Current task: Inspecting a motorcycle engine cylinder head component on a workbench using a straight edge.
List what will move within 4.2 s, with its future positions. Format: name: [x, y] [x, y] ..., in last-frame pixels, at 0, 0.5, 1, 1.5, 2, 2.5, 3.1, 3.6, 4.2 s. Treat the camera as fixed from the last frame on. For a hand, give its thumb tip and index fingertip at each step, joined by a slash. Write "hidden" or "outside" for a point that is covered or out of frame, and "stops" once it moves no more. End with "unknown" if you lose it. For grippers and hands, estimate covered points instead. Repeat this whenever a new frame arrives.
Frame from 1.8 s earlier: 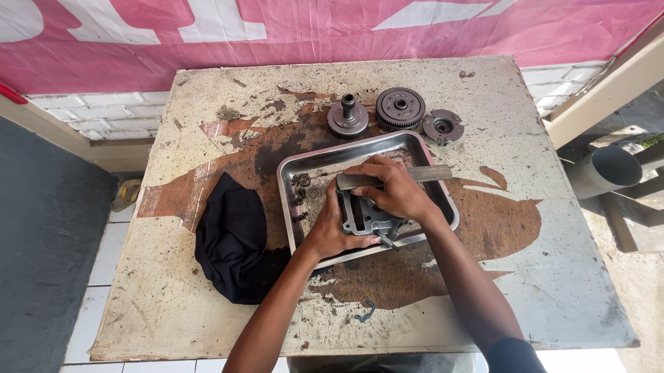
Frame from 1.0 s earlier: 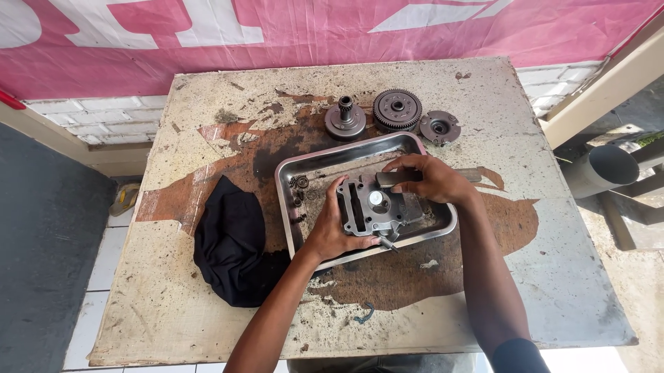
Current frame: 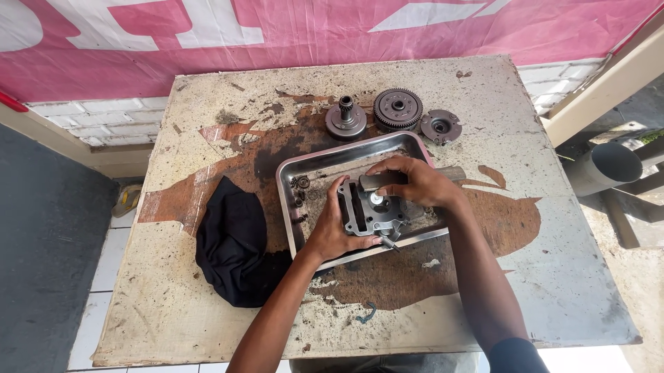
flat metal straight edge: [412, 178] [422, 176] [404, 178] [405, 177] [430, 176] [410, 177] [407, 176] [418, 173] [410, 174]
right hand: [379, 193]/[367, 176] [387, 191]/[375, 172] [367, 193]/[356, 178] [370, 193]/[358, 177] [396, 194]/[385, 176] [374, 193]/[362, 177] [376, 193]/[362, 176] [385, 189]/[373, 173] [377, 193]/[365, 176]

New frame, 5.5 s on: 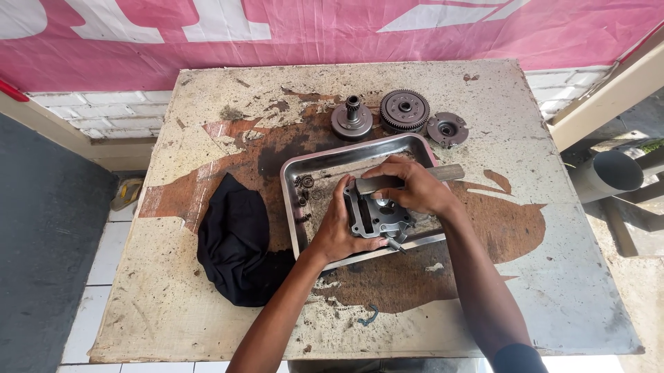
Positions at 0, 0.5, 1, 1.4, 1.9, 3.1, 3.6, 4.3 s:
flat metal straight edge: [410, 178] [415, 179] [426, 176] [417, 178] [428, 177] [416, 180] [437, 177] [399, 180]
right hand: [375, 196]/[363, 178] [383, 194]/[369, 175] [394, 192]/[382, 173] [381, 194]/[371, 174] [394, 194]/[383, 173] [383, 195]/[369, 176] [402, 193]/[390, 174] [364, 198]/[351, 183]

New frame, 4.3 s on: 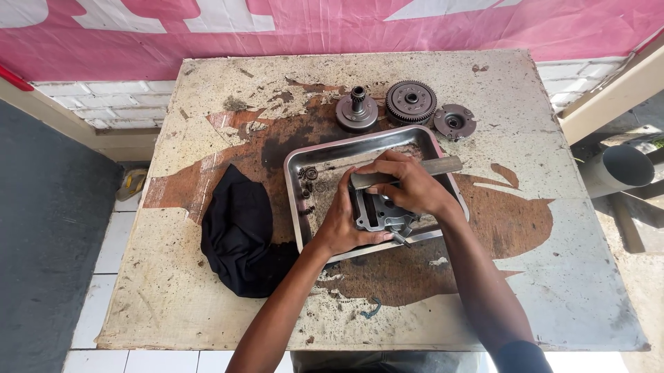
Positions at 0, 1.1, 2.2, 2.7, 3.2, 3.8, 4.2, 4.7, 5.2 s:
flat metal straight edge: [406, 172] [433, 167] [413, 171] [421, 170] [448, 170] [414, 170] [405, 171] [410, 172] [434, 168]
right hand: [370, 190]/[357, 174] [399, 183]/[386, 166] [377, 188]/[366, 171] [387, 189]/[375, 170] [414, 186]/[403, 166] [375, 187]/[365, 170] [366, 189]/[356, 172] [382, 188]/[367, 171] [406, 183]/[396, 169]

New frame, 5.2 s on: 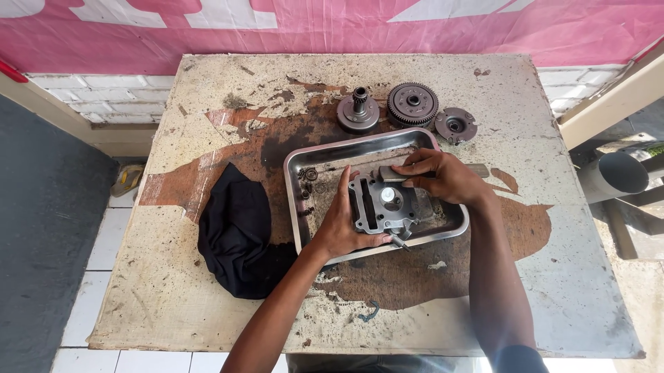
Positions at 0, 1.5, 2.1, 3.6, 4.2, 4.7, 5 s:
flat metal straight edge: [434, 172] [407, 176] [407, 176] [404, 177] [413, 176] [429, 176] [435, 176]
right hand: [406, 187]/[396, 173] [381, 188]/[366, 176] [380, 187]/[369, 171] [376, 189]/[364, 170] [387, 185]/[373, 169] [404, 186]/[392, 170] [408, 187]/[396, 172]

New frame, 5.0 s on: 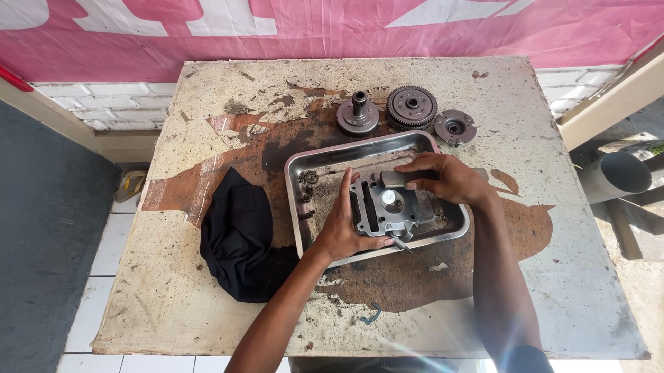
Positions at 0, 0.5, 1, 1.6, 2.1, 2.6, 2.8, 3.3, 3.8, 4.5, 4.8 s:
flat metal straight edge: [435, 177] [413, 175] [407, 177] [409, 178] [431, 173] [418, 176] [416, 177] [417, 178] [403, 180] [403, 183] [411, 179]
right hand: [407, 189]/[396, 174] [385, 187]/[374, 174] [380, 188]/[369, 174] [385, 190]/[373, 177] [404, 182]/[394, 168] [389, 187]/[379, 173] [388, 188]/[377, 175] [388, 189]/[377, 176] [373, 190]/[363, 176] [381, 192]/[365, 179] [389, 186]/[374, 173]

